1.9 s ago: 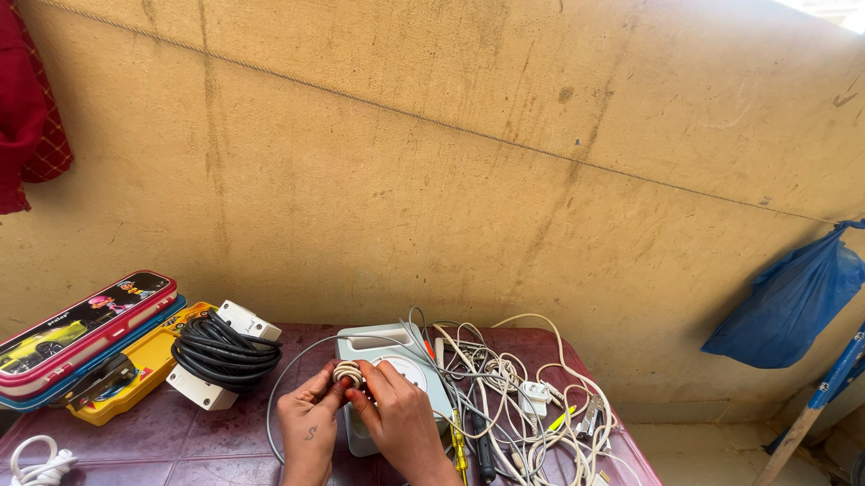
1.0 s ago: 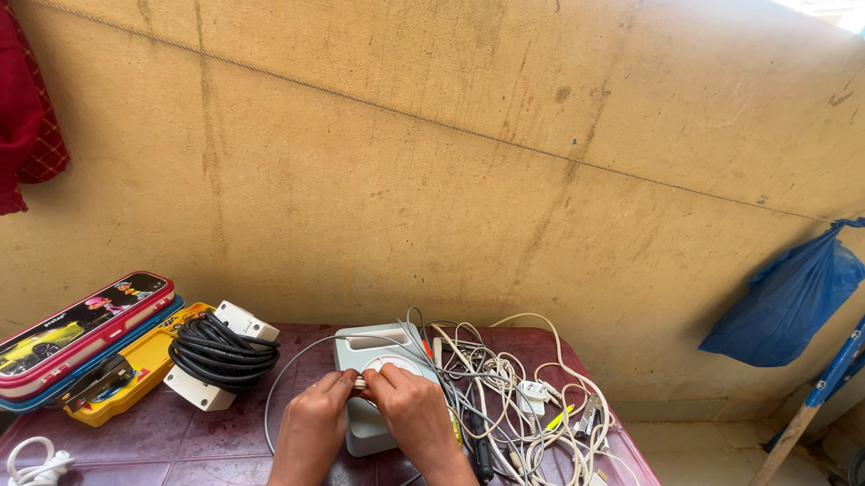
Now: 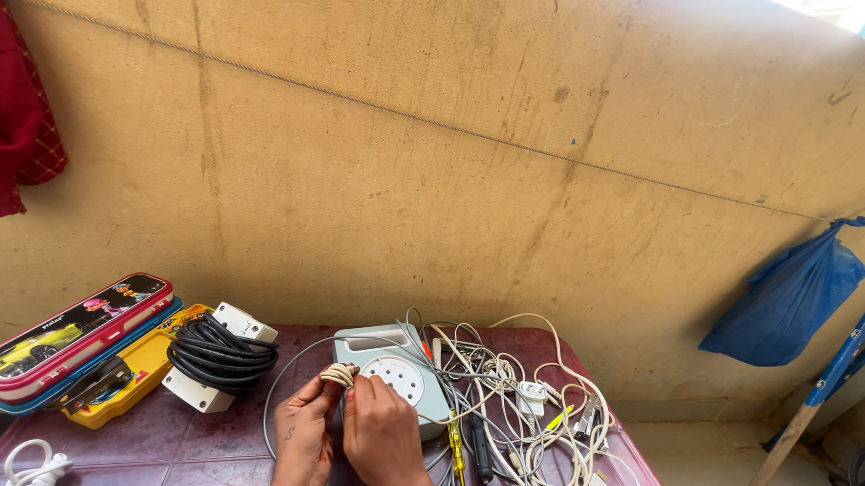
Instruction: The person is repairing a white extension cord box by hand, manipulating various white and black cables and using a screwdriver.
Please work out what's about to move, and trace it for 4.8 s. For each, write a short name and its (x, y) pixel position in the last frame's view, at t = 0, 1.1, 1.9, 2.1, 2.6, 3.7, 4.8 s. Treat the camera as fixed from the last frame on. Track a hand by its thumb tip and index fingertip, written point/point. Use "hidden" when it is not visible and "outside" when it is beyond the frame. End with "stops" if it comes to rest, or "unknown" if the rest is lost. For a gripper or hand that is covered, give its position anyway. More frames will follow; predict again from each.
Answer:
coiled off-white USB cable: (338, 375) (362, 382) (357, 382) (354, 381) (346, 374) (361, 382) (354, 375)
left hand: (334, 384)/(341, 367) (362, 395)/(364, 367) (350, 383)/(355, 362) (348, 379)/(350, 360) (337, 377)/(339, 363) (345, 394)/(353, 374) (351, 379)/(357, 367)
right hand: (349, 392)/(355, 389) (378, 395)/(380, 388) (375, 373)/(382, 372) (372, 376)/(376, 372) (350, 390)/(357, 364) (376, 386)/(367, 369) (359, 381)/(365, 366)

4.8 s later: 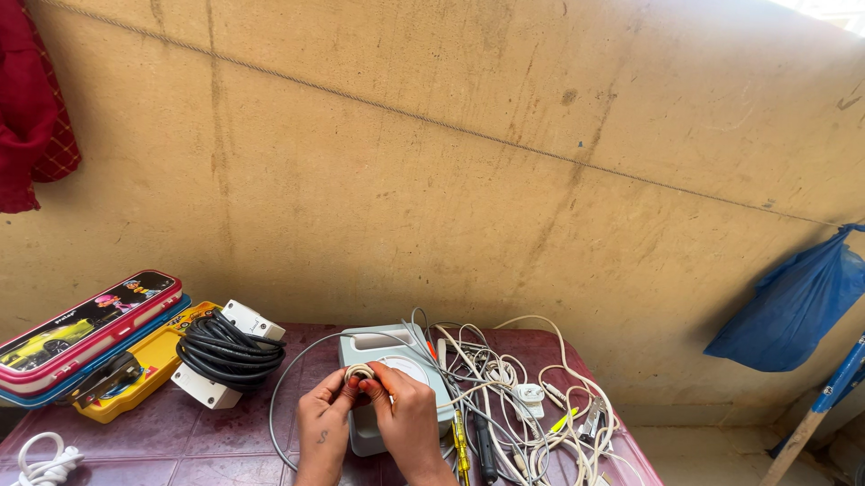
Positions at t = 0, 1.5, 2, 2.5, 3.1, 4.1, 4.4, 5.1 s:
coiled off-white USB cable: (359, 374) (332, 371) (341, 371) (341, 370) (363, 368) (369, 378) (362, 379) (362, 370)
left hand: (356, 377)/(362, 366) (321, 371)/(316, 359) (329, 375)/(338, 368) (330, 377)/(342, 370) (360, 375)/(367, 369) (353, 388)/(363, 367) (350, 384)/(353, 363) (360, 378)/(361, 363)
right hand: (364, 379)/(370, 364) (358, 384)/(359, 378) (354, 397)/(362, 378) (345, 389)/(361, 366) (371, 378)/(382, 359) (381, 380)/(387, 381) (382, 381)/(380, 371) (374, 380)/(379, 359)

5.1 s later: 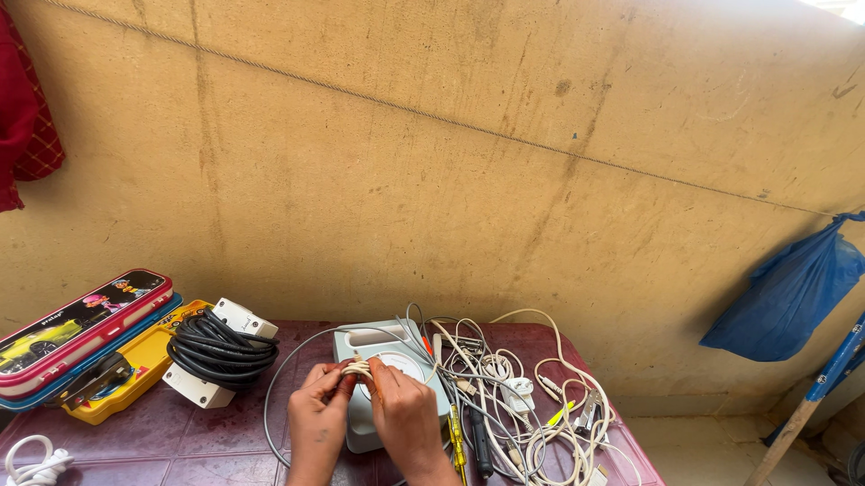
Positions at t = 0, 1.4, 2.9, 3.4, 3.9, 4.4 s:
coiled off-white USB cable: (355, 369) (357, 384) (359, 379) (347, 373) (340, 368) (336, 372)
left hand: (354, 377)/(354, 362) (343, 387)/(352, 371) (342, 396)/(351, 367) (328, 380)/(332, 357) stops
right hand: (368, 378)/(373, 358) (379, 374)/(380, 367) (368, 387)/(365, 366) (372, 379)/(362, 356) (338, 386)/(359, 346) (360, 381)/(361, 377)

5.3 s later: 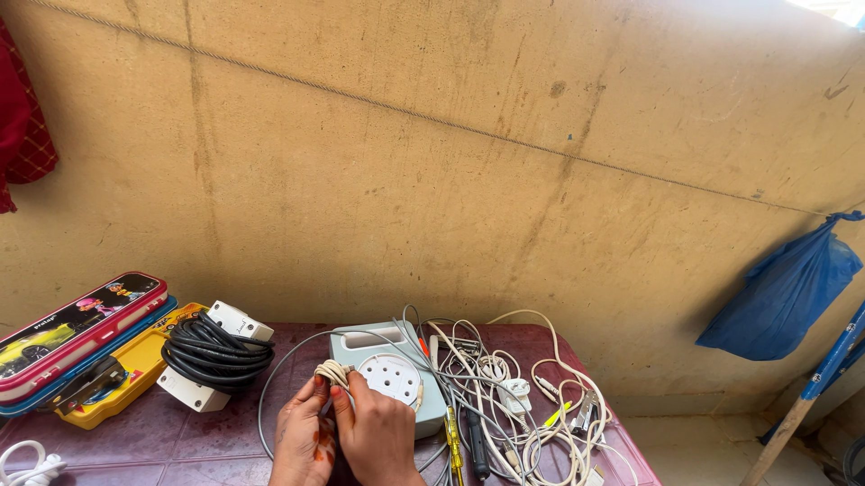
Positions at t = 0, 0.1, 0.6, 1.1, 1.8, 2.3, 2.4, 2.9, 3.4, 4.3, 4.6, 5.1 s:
coiled off-white USB cable: (333, 373) (336, 373) (355, 369) (364, 386) (344, 375) (336, 371) (339, 370) (357, 380) (355, 383) (324, 374) (314, 375) (311, 374)
left hand: (320, 381)/(334, 370) (324, 384)/(335, 369) (349, 375)/(354, 374) (345, 390)/(358, 361) (338, 377)/(336, 357) (326, 381)/(324, 363) (331, 383)/(329, 364) (359, 391)/(354, 355) (333, 394)/(344, 370) (319, 377)/(321, 363) (310, 383)/(316, 370) (294, 380)/(292, 364)
right hand: (335, 388)/(348, 377) (337, 388)/(348, 366) (359, 384)/(372, 358) (368, 405)/(369, 370) (372, 373)/(367, 356) (355, 393)/(351, 356) (346, 387)/(353, 357) (379, 385)/(372, 360) (362, 395)/(358, 378) (347, 394)/(344, 371) (341, 389)/(353, 382) (323, 410)/(329, 403)

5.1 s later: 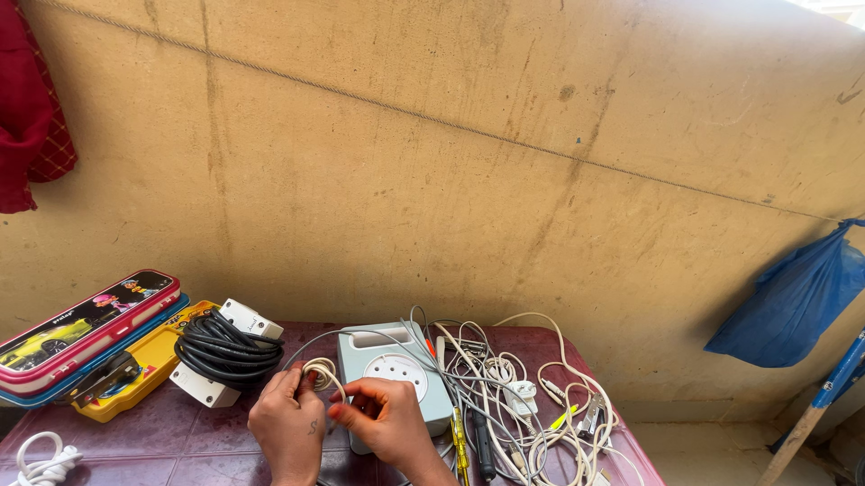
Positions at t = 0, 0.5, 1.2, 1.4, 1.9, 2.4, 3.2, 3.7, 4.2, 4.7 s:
coiled off-white USB cable: (319, 374) (328, 376) (368, 382) (373, 384) (381, 390) (385, 391) (394, 391) (397, 395) (372, 383) (340, 376)
left hand: (302, 379)/(301, 364) (317, 376)/(312, 360) (357, 384)/(357, 365) (359, 387)/(361, 367) (365, 390)/(370, 370) (370, 388)/(374, 372) (382, 390)/(382, 377) (387, 398)/(387, 382) (362, 380)/(360, 369) (329, 371)/(326, 363)
right hand: (330, 410)/(337, 402) (367, 383)/(372, 385) (394, 356)/(391, 358) (395, 360)/(392, 362) (397, 362)/(397, 366) (403, 361)/(402, 367) (404, 362)/(395, 368) (407, 360)/(401, 362) (406, 352)/(404, 361) (380, 385)/(378, 376)

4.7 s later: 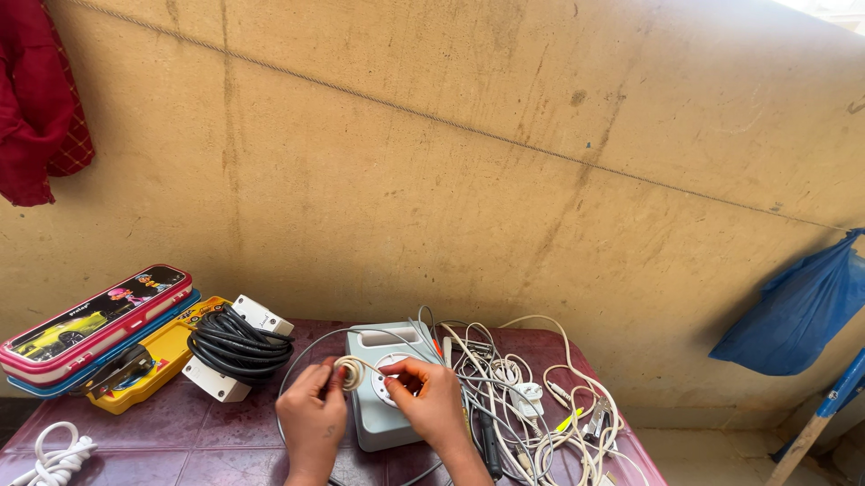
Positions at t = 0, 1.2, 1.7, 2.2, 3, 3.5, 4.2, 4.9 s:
right hand: (387, 382)/(386, 373) (364, 378)/(368, 391) (366, 384)/(362, 390) (368, 401)/(367, 388) (360, 383)/(360, 366) (406, 348)/(404, 347) (354, 402)/(349, 394) (355, 386)/(363, 365)

